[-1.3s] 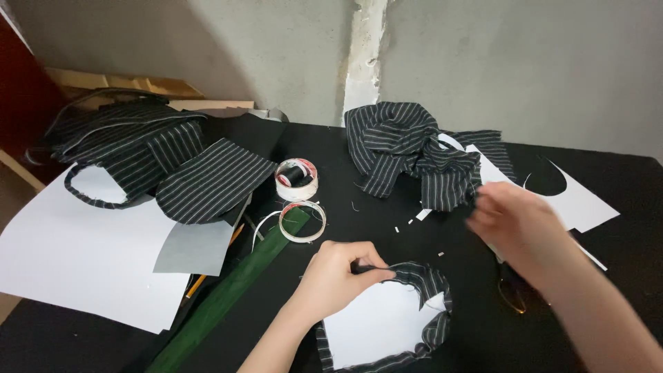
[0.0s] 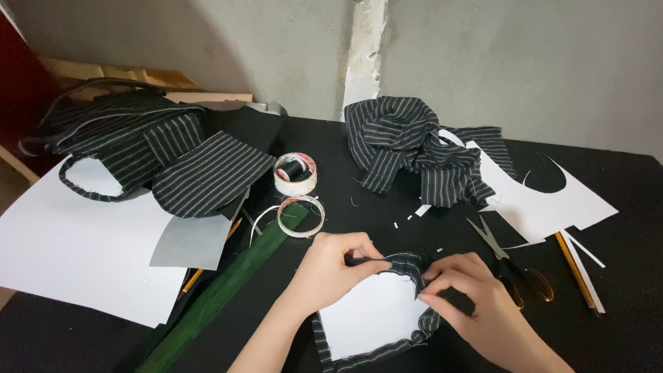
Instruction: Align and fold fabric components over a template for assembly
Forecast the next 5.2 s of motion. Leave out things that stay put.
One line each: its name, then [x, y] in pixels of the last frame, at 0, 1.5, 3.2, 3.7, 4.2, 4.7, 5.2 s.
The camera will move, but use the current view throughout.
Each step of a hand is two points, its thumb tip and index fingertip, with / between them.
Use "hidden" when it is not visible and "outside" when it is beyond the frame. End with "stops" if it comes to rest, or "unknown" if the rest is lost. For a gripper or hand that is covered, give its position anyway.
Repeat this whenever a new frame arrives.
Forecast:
pinstriped fabric panel with white template backing: [377, 311] [377, 295] [397, 302] [398, 308] [412, 316] [406, 302] [409, 310]
left hand: [388, 265]/[380, 271] [377, 248]/[369, 253] [377, 251]/[366, 248] [382, 257]/[374, 253] [390, 270]/[380, 264] [394, 268]/[384, 249] [397, 269]/[395, 262]

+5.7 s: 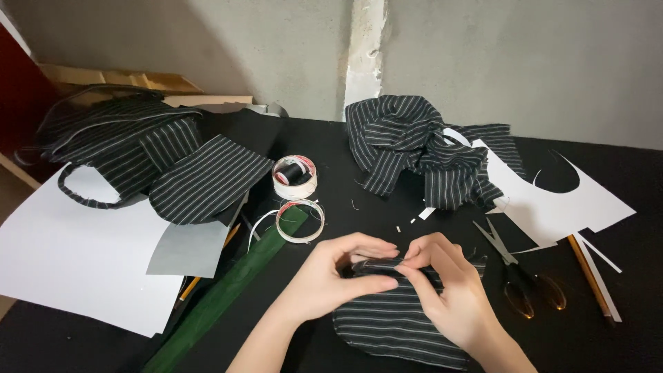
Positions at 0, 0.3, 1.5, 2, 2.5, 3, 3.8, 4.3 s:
pinstriped fabric panel with white template backing: [402, 313] [403, 304] [397, 304] [398, 295] [396, 292] [396, 293] [399, 307] [395, 293]
left hand: [390, 282]/[395, 253] [387, 266]/[393, 250] [388, 263]/[388, 253] [385, 258]/[384, 255] [387, 259]/[391, 255] [387, 261]/[387, 262] [378, 276]/[383, 279] [383, 260]/[381, 261]
right hand: [405, 267]/[411, 275] [426, 251]/[427, 253] [417, 264]/[411, 264] [412, 269]/[405, 259] [407, 266]/[409, 270] [407, 267]/[409, 273] [410, 270]/[414, 284] [408, 268]/[414, 289]

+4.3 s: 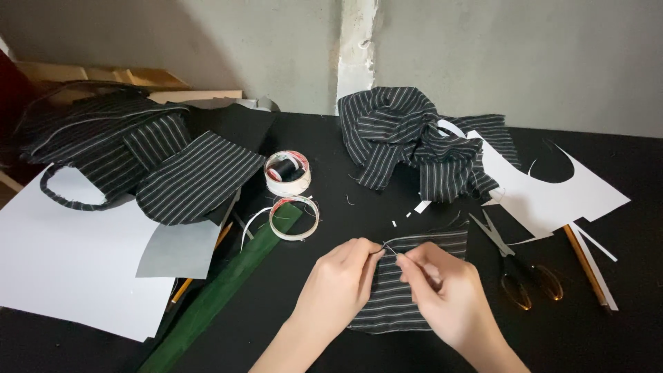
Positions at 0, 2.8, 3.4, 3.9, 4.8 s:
pinstriped fabric panel with white template backing: [392, 288] [421, 309] [377, 309] [388, 330] [383, 319]
left hand: [379, 255]/[376, 256] [392, 265]/[394, 260] [381, 279]/[396, 249] [370, 294]/[371, 297] [383, 269]/[376, 263]
right hand: [404, 262]/[410, 283] [626, 205]/[627, 204] [400, 275]/[410, 286] [394, 284]/[395, 291] [430, 257]/[421, 257]

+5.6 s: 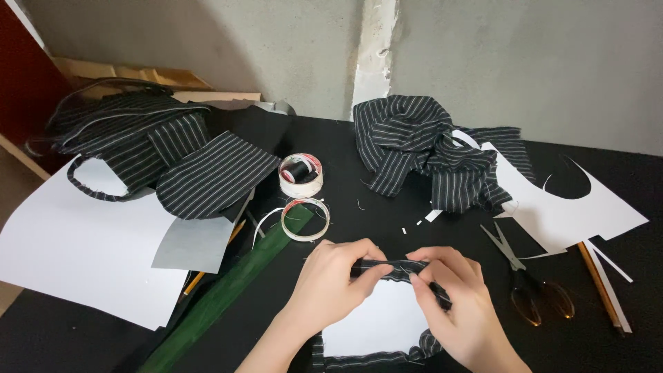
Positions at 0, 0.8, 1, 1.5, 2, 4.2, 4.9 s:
pinstriped fabric panel with white template backing: [383, 315] [388, 315] [395, 312] [403, 309] [393, 286] [319, 349] [394, 263]
sewing needle with dark thread: [407, 271] [409, 270] [411, 268] [415, 271] [398, 250] hidden hidden
left hand: [387, 268]/[382, 267] [392, 268]/[385, 275] [394, 266]/[384, 280] [394, 271]/[403, 283] [387, 254]/[387, 258] [318, 291]/[317, 292] [379, 233]/[380, 224]
right hand: [417, 281]/[422, 294] [419, 279]/[423, 293] [420, 279]/[421, 294] [424, 273]/[422, 294] [407, 272]/[405, 269] outside [429, 292]/[422, 313]

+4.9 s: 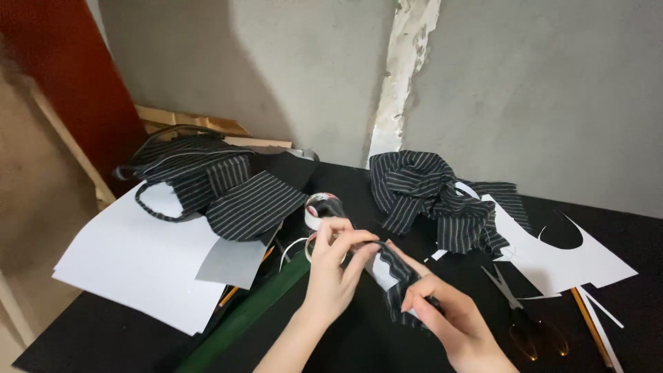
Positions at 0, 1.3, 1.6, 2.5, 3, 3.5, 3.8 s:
pinstriped fabric panel with white template backing: [385, 271] [388, 301] [388, 301] [386, 304] [391, 301] stops
left hand: [374, 246]/[375, 238] [388, 272]/[386, 267] [388, 272]/[384, 269] [385, 276]/[379, 280] stops
right hand: [414, 296]/[409, 315] [403, 279]/[410, 294] [405, 280]/[412, 296] [400, 284]/[405, 297] [397, 284]/[400, 284] [398, 292]/[400, 293] [396, 291]/[398, 288]

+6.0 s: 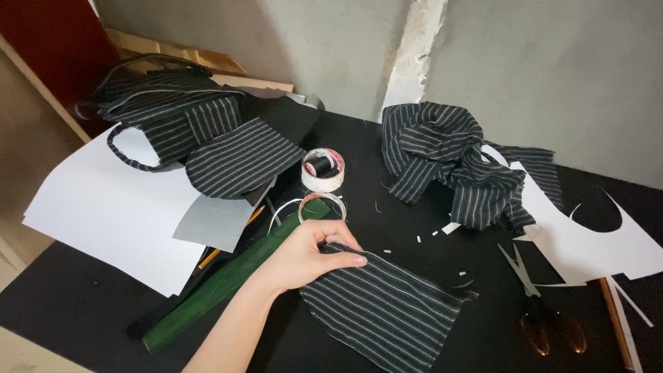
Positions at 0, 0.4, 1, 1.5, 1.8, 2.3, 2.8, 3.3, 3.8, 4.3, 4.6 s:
pinstriped fabric panel with white template backing: [383, 306] [398, 317] [370, 311] [380, 299] [377, 300] [368, 294] [371, 290] [375, 284] [377, 283] stops
sewing needle with dark thread: hidden hidden hidden [387, 237] [383, 239] [383, 238] [409, 223] [407, 230] [388, 244] [409, 232] [409, 235]
left hand: [365, 262]/[362, 257] [371, 271]/[366, 264] [377, 261]/[374, 234] [371, 254]/[360, 274] [372, 263]/[373, 265] [369, 251]/[361, 247] [369, 248]/[355, 248] [367, 249]/[363, 240] stops

